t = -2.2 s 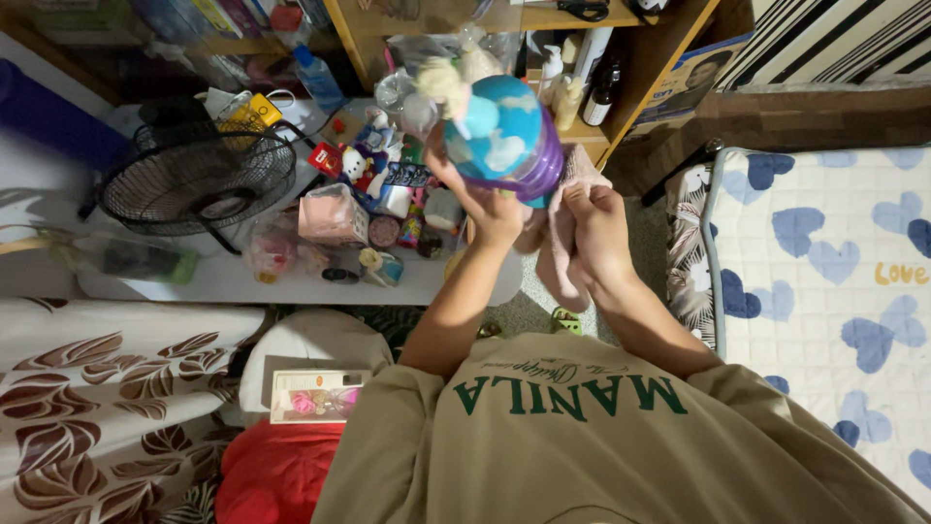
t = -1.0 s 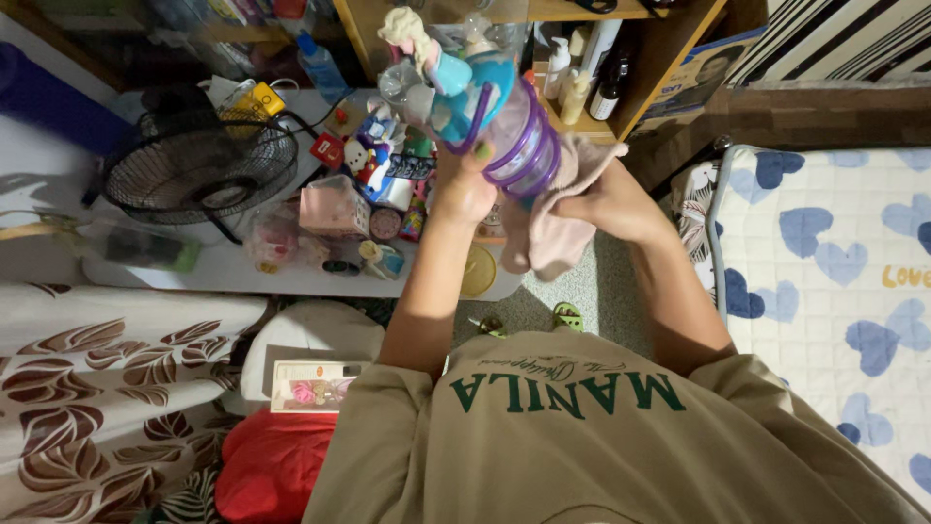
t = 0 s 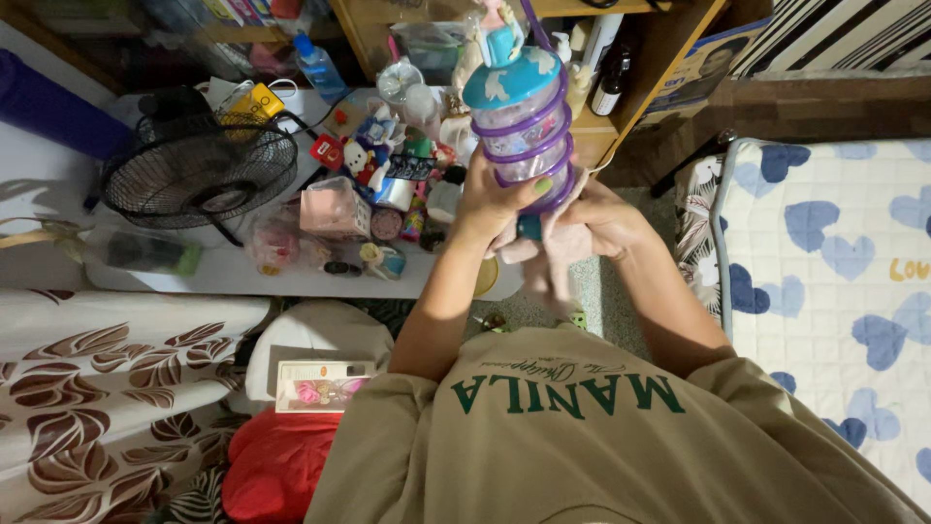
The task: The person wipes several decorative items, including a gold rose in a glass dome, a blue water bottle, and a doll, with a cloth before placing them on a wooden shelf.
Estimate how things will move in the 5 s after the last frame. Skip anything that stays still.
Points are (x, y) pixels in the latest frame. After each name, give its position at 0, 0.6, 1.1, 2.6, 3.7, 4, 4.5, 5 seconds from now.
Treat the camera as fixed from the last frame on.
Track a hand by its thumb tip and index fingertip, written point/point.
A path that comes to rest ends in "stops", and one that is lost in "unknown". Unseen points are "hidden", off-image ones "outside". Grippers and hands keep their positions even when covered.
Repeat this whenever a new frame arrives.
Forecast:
blue and purple water bottle with figurine lid: (524, 131) (491, 119) (504, 110) (553, 154) (548, 211) (547, 201) (557, 193) (608, 194)
pale pink cloth: (560, 247) (585, 177) (589, 167) (623, 149) (627, 153) (629, 123) (662, 118) (718, 115)
left hand: (548, 186)/(536, 126) (535, 152)/(488, 99) (547, 152)/(491, 101) (578, 189)/(515, 135) (552, 256)/(557, 167) (552, 247)/(547, 167) (578, 231)/(537, 174) (630, 243)/(586, 184)
right hand: (563, 220)/(537, 172) (599, 157)/(602, 134) (554, 178)/(545, 162) (590, 164)/(612, 122) (587, 158)/(604, 122) (613, 146)/(624, 104) (630, 134)/(658, 95) (683, 128)/(669, 91)

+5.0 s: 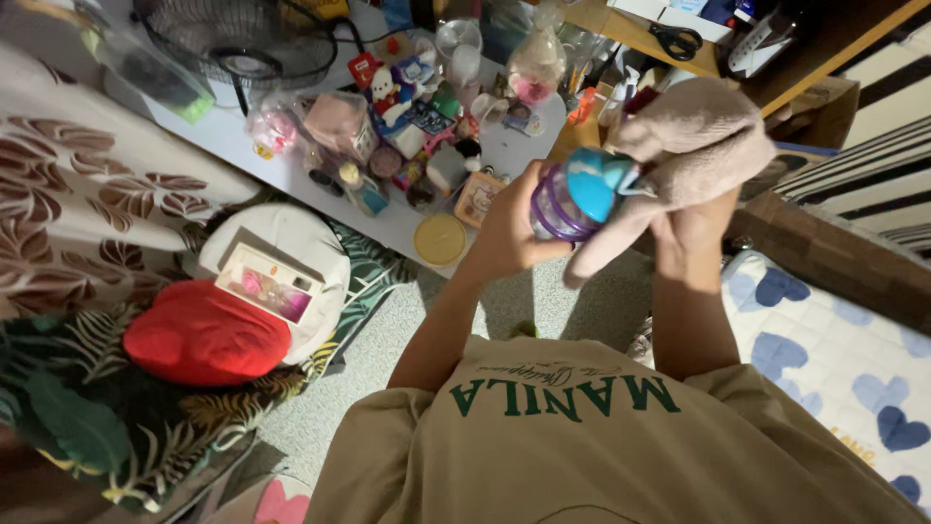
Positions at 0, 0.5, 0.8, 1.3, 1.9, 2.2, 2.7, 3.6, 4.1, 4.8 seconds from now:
blue and purple water bottle with figurine lid: (579, 196) (498, 207) (400, 220) (366, 184) (450, 159) (546, 126) outside outside outside outside
pale pink cloth: (695, 146) (592, 155) (500, 172) hidden hidden hidden (503, 200) stops
left hand: (576, 252)/(565, 177) (527, 243)/(469, 196) (436, 239)/(385, 212) (401, 212)/(330, 167) (449, 199)/(432, 129) (533, 169)/(518, 97) (673, 39)/outside outside outside outside
right hand: (666, 154)/(673, 117) (579, 156)/(577, 141) (507, 193)/(502, 161) (438, 228)/(437, 211) (453, 199)/(475, 143) (538, 166)/(565, 112) (681, 40)/outside outside outside outside

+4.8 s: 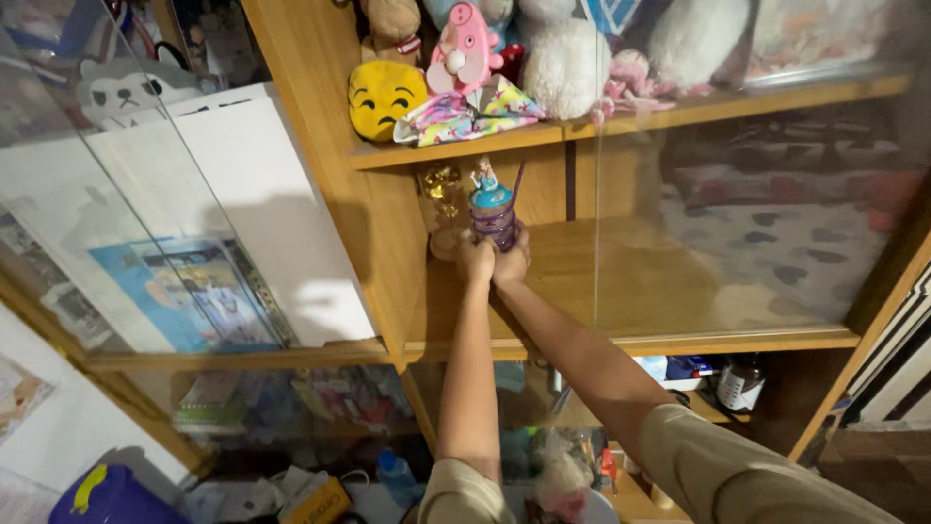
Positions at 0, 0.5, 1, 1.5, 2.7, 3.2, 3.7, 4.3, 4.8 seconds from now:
blue and purple water bottle with figurine lid: (493, 218) (483, 189) (481, 184) (504, 204) hidden hidden hidden hidden hidden
left hand: (489, 236)/(483, 228) (498, 215)/(478, 196) (489, 200)/(476, 196) (475, 241)/(478, 234) outside outside outside outside outside
right hand: (483, 238)/(516, 215) (476, 201)/(500, 179) (473, 205)/(508, 184) (501, 248)/(518, 236) outside outside outside outside outside

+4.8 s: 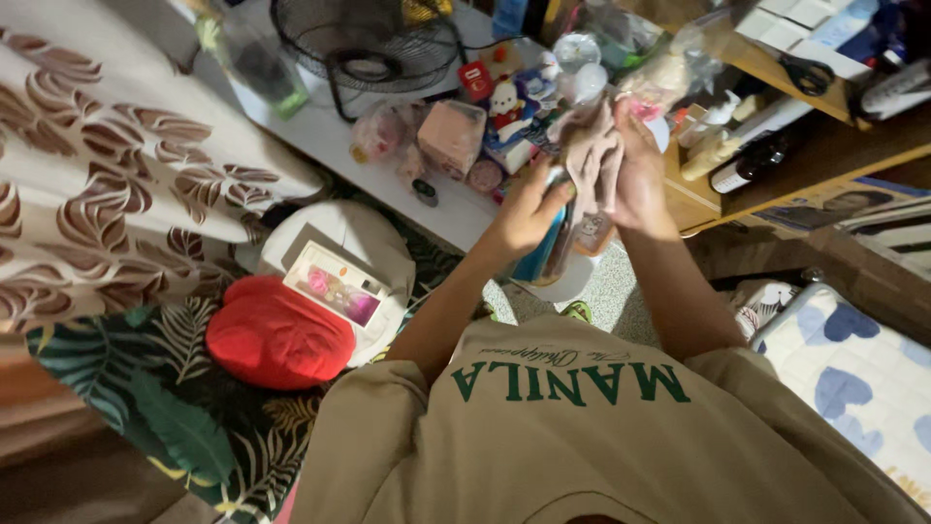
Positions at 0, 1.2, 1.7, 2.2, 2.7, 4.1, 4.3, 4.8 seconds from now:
pale pink cloth: (591, 160) (583, 180) (614, 198) (552, 203) (550, 215) (533, 172) (549, 206) (549, 210)
blonde doll in blue dress: (544, 236) (565, 150) (540, 157) (520, 131) (496, 144) (544, 126) (529, 121) (515, 127)
left hand: (570, 185)/(568, 155) (548, 116)/(557, 89) (505, 100)/(539, 100) (510, 92)/(522, 82) (469, 90)/(488, 94) (531, 166)/(538, 132) (502, 136)/(530, 116) (491, 138)/(514, 112)
right hand: (617, 110)/(599, 122) (569, 196)/(566, 186) (636, 159)/(633, 139) (554, 229)/(574, 175) (573, 214)/(556, 195) (548, 205)/(546, 173) (563, 227)/(566, 203) (554, 236)/(560, 209)

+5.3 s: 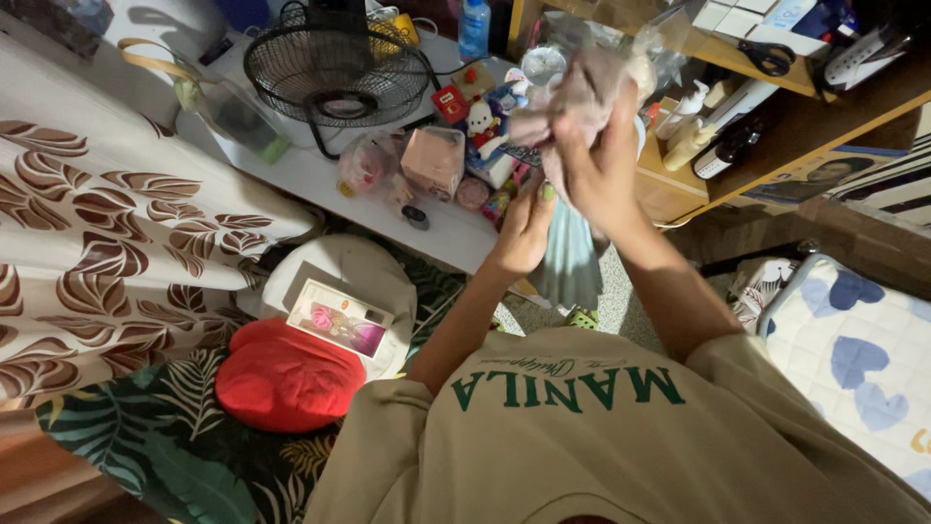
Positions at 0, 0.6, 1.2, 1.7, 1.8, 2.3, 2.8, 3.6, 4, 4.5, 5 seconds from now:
pale pink cloth: (575, 105) (531, 157) (520, 159) (510, 183) (513, 179) (500, 181) (543, 216) (537, 224) (485, 198) (475, 206) (466, 214)
blonde doll in blue dress: (567, 226) (538, 179) (494, 169) (465, 191) (450, 193) (444, 155) (434, 161) (420, 167) (413, 201) (438, 205) (549, 135)
left hand: (545, 191)/(554, 169) (525, 167)/(531, 135) (484, 169)/(440, 145) (464, 200)/(435, 171) (440, 193)/(421, 168) (450, 174)/(429, 146) (413, 155)/(398, 134) (395, 162)/(380, 138) (394, 197)/(378, 182) (426, 193)/(398, 181) (569, 167)/(530, 128)
right hand: (569, 128)/(586, 94) (531, 163)/(538, 150) (527, 176)/(504, 175) (511, 187)/(506, 183) (521, 182)/(510, 182) (495, 210)/(492, 155) (540, 234)/(531, 199) (531, 225)/(526, 175) (481, 228)/(482, 192) (518, 215)/(492, 201) (555, 214)/(566, 147)

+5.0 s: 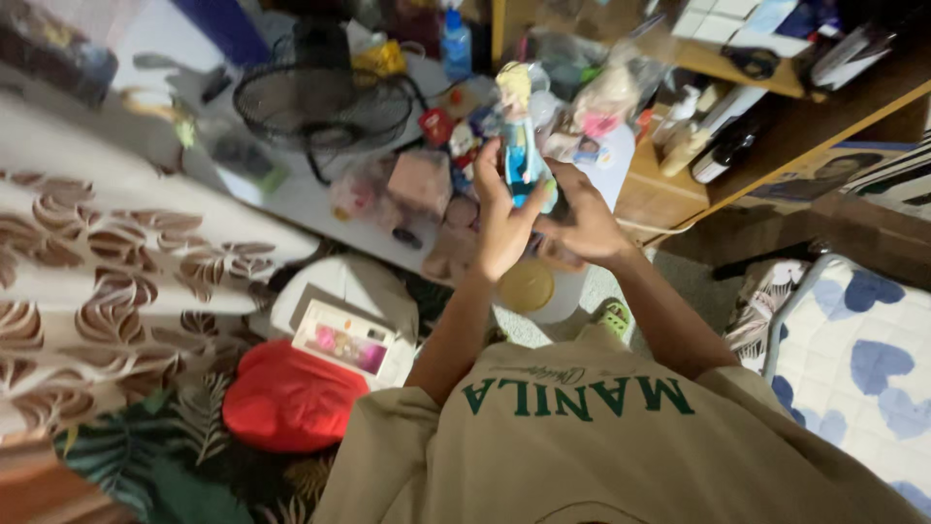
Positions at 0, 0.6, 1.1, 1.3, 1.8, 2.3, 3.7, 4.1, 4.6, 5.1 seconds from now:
blonde doll in blue dress: (522, 148) outside outside outside outside outside outside outside outside outside
left hand: (543, 177)/(503, 142) outside outside outside outside outside outside outside outside outside
right hand: (535, 223)/(541, 159) outside outside outside outside outside outside outside outside outside

